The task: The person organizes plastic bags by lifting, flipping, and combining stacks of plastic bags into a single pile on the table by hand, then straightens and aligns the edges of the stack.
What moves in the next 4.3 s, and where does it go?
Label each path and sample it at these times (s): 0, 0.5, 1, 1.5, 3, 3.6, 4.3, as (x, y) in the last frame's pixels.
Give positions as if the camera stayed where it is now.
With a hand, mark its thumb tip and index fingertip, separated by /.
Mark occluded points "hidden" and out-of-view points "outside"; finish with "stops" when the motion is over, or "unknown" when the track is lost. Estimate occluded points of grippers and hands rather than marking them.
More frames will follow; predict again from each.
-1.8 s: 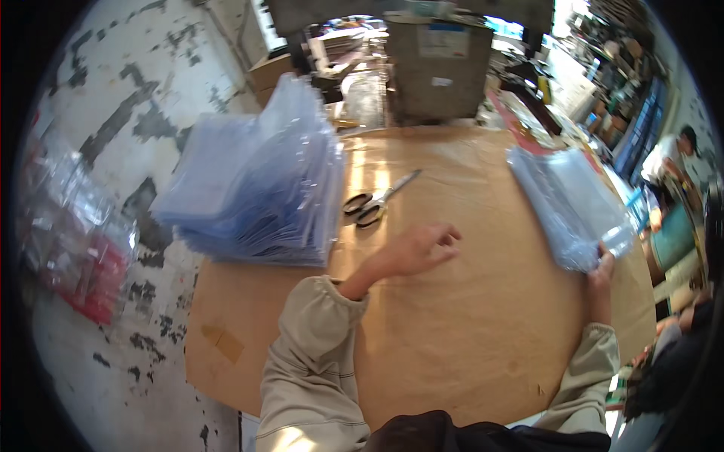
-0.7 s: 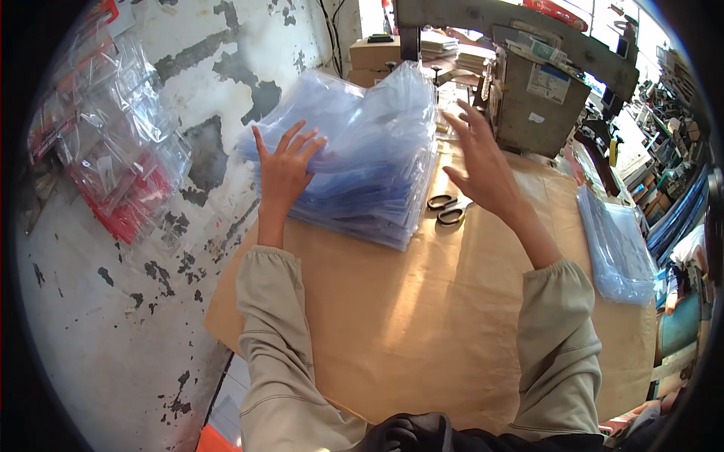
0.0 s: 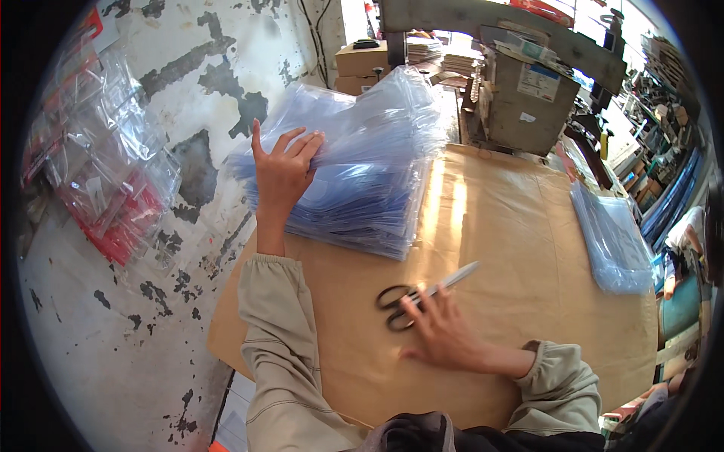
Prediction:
black-handled scissors: (421, 297) (396, 310) stops
stack of clear plastic bags: (351, 124) (444, 211) (528, 212) (519, 211) (558, 217) stops
stack of clear plastic bags: hidden hidden (363, 152) (363, 152) (385, 147) (413, 198) (547, 98)
left hand: (308, 157)/(324, 134) (386, 261)/(399, 249) (513, 253)/(530, 234) (505, 272)/(518, 241) (207, 149)/(228, 146) (332, 176)/(331, 185) (447, 106)/(449, 87)
right hand: (406, 346)/(408, 299) (550, 205)/(521, 204) (575, 237)/(576, 226) (574, 215)/(580, 204) (499, 142)/(497, 129) (525, 187)/(509, 175) (604, 148)/(599, 140)

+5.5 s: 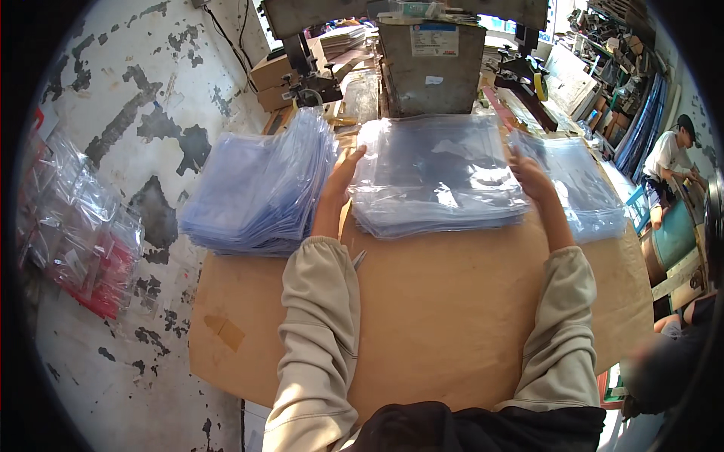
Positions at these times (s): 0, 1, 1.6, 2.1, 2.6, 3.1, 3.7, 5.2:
stack of clear plastic bags: (437, 173) (442, 165) (451, 163) (404, 165) (404, 165) (404, 165) (404, 165) hidden
stack of clear plastic bags: (260, 175) (260, 175) (260, 175) (260, 175) (257, 179) (256, 176) (255, 171) (454, 162)
left hand: (362, 149)/(352, 149) (344, 163)/(347, 174) (374, 160)/(369, 168) (288, 211)/(268, 171) (296, 219)/(276, 174) (284, 209)/(272, 174) (259, 182)/(254, 177) (394, 159)/(373, 157)
right hand: (506, 164)/(507, 160) (553, 157)/(525, 171) (538, 147)/(532, 169) (331, 177)/(316, 148) (318, 161)/(294, 151) (306, 157)/(292, 147) (295, 149)/(271, 125) (510, 137)/(513, 141)

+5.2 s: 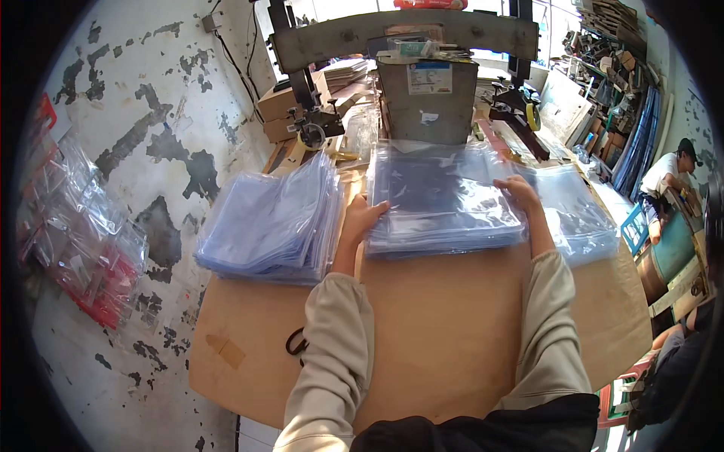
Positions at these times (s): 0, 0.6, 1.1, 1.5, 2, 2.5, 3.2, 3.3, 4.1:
stack of clear plastic bags: (443, 197) (440, 199) (426, 194) stops
stack of clear plastic bags: (271, 215) (271, 215) (271, 215) (271, 215) (271, 215) (268, 215) (271, 210) (270, 209) (250, 214)
left hand: (386, 195)/(366, 193) (366, 172)/(371, 175) (457, 237)/(453, 197) (447, 241)/(452, 216) (299, 269)/(273, 222) (262, 211)/(261, 210) (276, 229)/(271, 220) (276, 233)/(272, 226) (242, 229)/(246, 194)
right hand: (497, 169)/(500, 173) (505, 153)/(504, 154) (457, 243)/(462, 214) (447, 238)/(451, 213) (383, 258)/(386, 242) (339, 264)/(343, 257) (338, 266)/(343, 259) (338, 267)/(342, 260) (294, 185)/(275, 174)

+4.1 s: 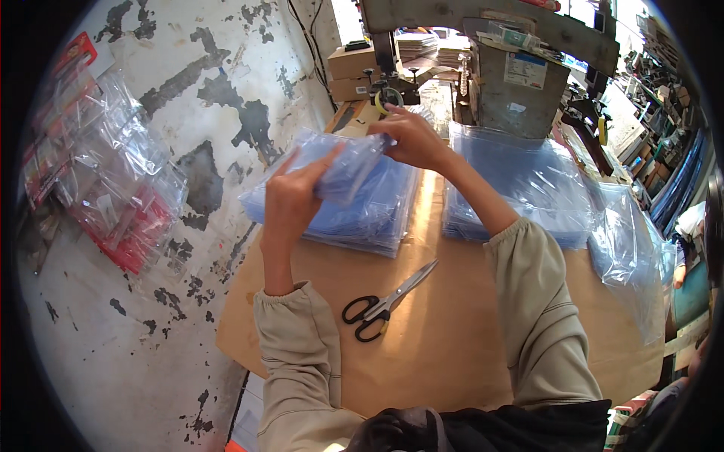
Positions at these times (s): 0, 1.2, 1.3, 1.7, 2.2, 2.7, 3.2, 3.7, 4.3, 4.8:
stack of clear plastic bags: (322, 167) (510, 180) (509, 178) (523, 180) (521, 181) stops
left hand: (318, 182)/(335, 144) (446, 164)/(428, 176) (448, 159)/(434, 174) (483, 219)/(471, 179) (486, 225)/(491, 193) (482, 218)/(483, 180) (486, 220)/(496, 197) (498, 219)/(493, 213) (505, 210)/(500, 216) (504, 227)/(499, 224)
right hand: (379, 144)/(362, 129) (555, 168)/(558, 166) (561, 171)/(561, 170) (583, 173)/(584, 163) (533, 240)/(544, 213) (551, 253)/(549, 239) (551, 255)/(549, 241) (542, 253)/(543, 232) (533, 254)/(532, 235) (530, 251)/(531, 236)

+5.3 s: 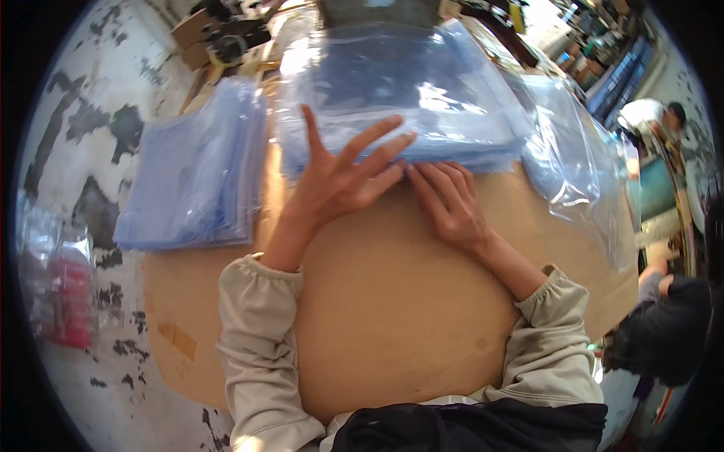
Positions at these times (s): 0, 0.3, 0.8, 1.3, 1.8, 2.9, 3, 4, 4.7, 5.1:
stack of clear plastic bags: (195, 169) (195, 169) (195, 169) (195, 169) (186, 154) (194, 162) (193, 157) (251, 155) outside (402, 90)
left hand: (394, 171)/(395, 174) (397, 187)/(418, 170) (320, 205)/(304, 162) (217, 228)/(194, 191) (155, 175)/(145, 166) (171, 221)/(176, 191) (141, 213)/(155, 207) (142, 200)/(168, 185) (221, 4)/outside (289, 91)/(295, 69)
right hand: (427, 194)/(419, 172) (460, 197)/(468, 148) (456, 148)/(466, 101) (299, 196)/(287, 180) (243, 227)/(241, 198) (203, 157)/(254, 127) (202, 155)/(242, 119) (330, 83)/(321, 23) outside (492, 61)/(468, 50)

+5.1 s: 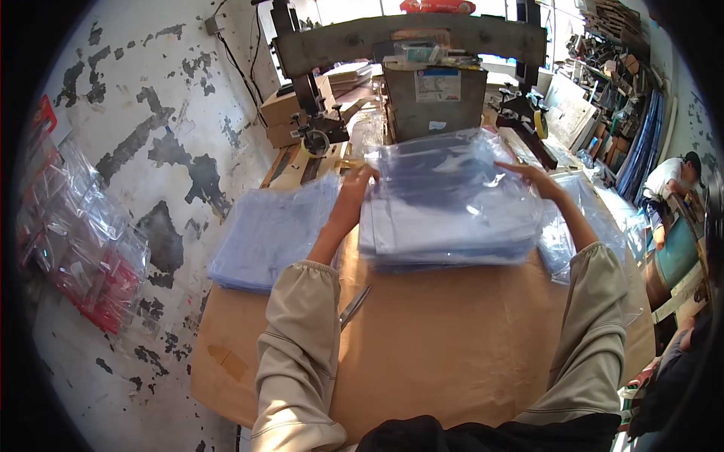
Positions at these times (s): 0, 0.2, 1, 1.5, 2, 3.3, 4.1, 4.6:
stack of clear plastic bags: (271, 232) (271, 232) (271, 232) (271, 232) (271, 232) (273, 229) (258, 221) (212, 170)
left hand: (368, 187)/(375, 171) (356, 171)/(359, 173) (398, 245)/(393, 215) (404, 230)/(383, 197) (371, 171)/(394, 184) (284, 236)/(282, 233) (258, 230)/(246, 216) (160, 260)/(161, 246)
right hand: (519, 166)/(501, 159) (529, 169)/(519, 158) (497, 259)/(503, 225) (515, 229)/(527, 190) (557, 162)/(525, 185) (344, 252)/(334, 248) (309, 188)/(298, 178) (192, 94)/(204, 82)

